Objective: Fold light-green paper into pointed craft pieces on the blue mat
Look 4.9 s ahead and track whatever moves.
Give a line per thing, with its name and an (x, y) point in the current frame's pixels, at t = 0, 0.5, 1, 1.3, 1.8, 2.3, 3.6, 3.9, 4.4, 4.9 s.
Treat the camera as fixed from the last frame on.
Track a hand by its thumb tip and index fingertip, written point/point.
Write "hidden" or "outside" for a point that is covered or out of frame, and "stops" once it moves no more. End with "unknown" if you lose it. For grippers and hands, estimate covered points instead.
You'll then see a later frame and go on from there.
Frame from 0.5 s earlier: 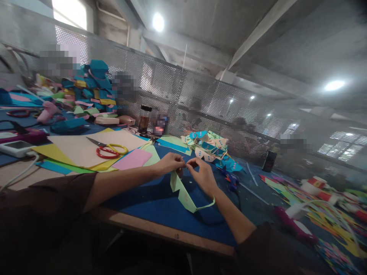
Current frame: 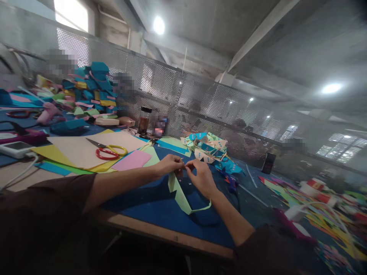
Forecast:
light-green paper glasses: (178, 191) (177, 191) (173, 191) (174, 191) (172, 192) (169, 193) stops

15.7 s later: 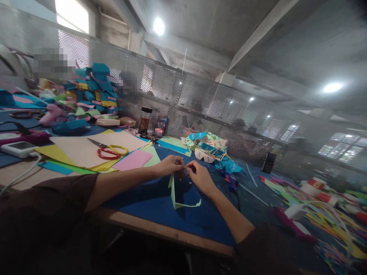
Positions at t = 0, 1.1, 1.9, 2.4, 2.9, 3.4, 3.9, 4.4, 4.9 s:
light-green paper glasses: (173, 191) (173, 191) (173, 191) (174, 190) (174, 190) (173, 188) (171, 169) (169, 163) (173, 162)
left hand: (187, 168)/(184, 168) (187, 168)/(184, 168) (187, 169)/(184, 168) (188, 169)/(184, 168) (188, 169)/(185, 168) (188, 165)/(184, 165) (175, 153)/(173, 154) (171, 150)/(169, 151) (173, 147)/(171, 151)
right hand: (188, 169)/(186, 169) (188, 169)/(186, 169) (188, 168)/(186, 168) (188, 168)/(186, 168) (189, 168)/(187, 168) (191, 165)/(188, 165) (203, 156)/(200, 154) (181, 170)/(182, 167) (190, 163)/(189, 165)

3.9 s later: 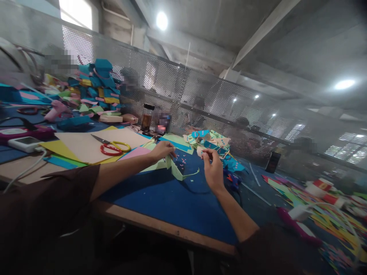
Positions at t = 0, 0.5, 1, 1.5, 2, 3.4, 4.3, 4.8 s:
light-green paper glasses: (173, 167) (171, 161) (175, 159) (182, 154) stops
left hand: (177, 151)/(175, 152) (173, 147)/(171, 148) (175, 145)/(173, 148) (176, 142)/(172, 147) stops
right hand: (206, 154)/(203, 152) (182, 167)/(183, 165) (192, 161)/(191, 163) (199, 157)/(199, 160) stops

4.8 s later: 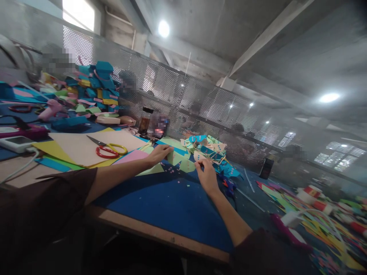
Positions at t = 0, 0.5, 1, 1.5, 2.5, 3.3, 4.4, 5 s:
light-green paper glasses: (181, 160) (187, 156) (209, 138) (214, 136) (210, 135) (208, 138) stops
pink paper sheet: (132, 157) (132, 157) (132, 157) (132, 157) (132, 157) (132, 157) (130, 163) (129, 165)
left hand: (176, 148)/(171, 155) (174, 145)/(173, 153) (176, 148)/(174, 157) (176, 149)/(175, 158) (175, 151)/(175, 159) (176, 151)/(175, 159) (150, 162)/(154, 153) unknown
right hand: (197, 163)/(196, 166) (203, 158)/(202, 161) (225, 140)/(224, 143) (224, 136)/(226, 136) (217, 137)/(221, 136) (215, 138)/(219, 137) (164, 180)/(161, 177) (158, 179)/(157, 174)

